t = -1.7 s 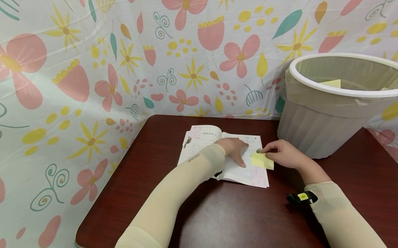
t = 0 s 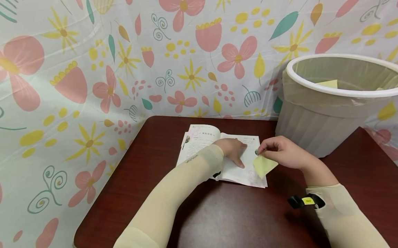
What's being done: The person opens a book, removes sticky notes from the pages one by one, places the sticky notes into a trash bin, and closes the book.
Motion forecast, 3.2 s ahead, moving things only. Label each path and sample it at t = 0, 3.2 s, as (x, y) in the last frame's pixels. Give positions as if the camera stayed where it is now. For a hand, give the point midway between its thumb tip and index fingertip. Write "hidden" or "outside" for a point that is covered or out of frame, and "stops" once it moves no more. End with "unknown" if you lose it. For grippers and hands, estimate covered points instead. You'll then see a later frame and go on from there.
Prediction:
right hand: (266, 154) (313, 41)

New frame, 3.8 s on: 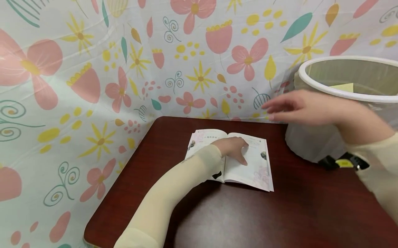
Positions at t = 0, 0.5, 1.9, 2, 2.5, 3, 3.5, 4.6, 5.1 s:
paperback book: (229, 158) (226, 163) (244, 154) (242, 154) (227, 155) (224, 155) (225, 157) stops
left hand: (254, 155) (247, 162) (263, 146) (262, 143) (236, 126) (215, 132) (220, 140) (235, 146) (233, 147)
right hand: (272, 114) (271, 151) (283, 137) (277, 134) (236, 138) (225, 160) (230, 165) (248, 155) (253, 148)

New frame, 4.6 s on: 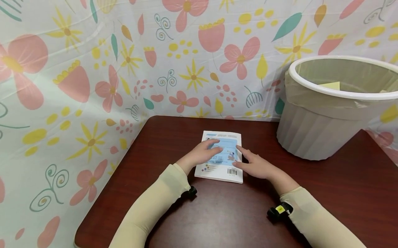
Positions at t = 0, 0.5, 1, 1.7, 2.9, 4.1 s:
paperback book: (220, 156) (221, 155) (222, 150) (236, 150) (243, 152) (233, 157)
left hand: (228, 144) (227, 145) (225, 145) (229, 148) (197, 122) (190, 117)
right hand: (241, 153) (246, 146) (245, 140) (254, 140) (233, 148) (219, 147)

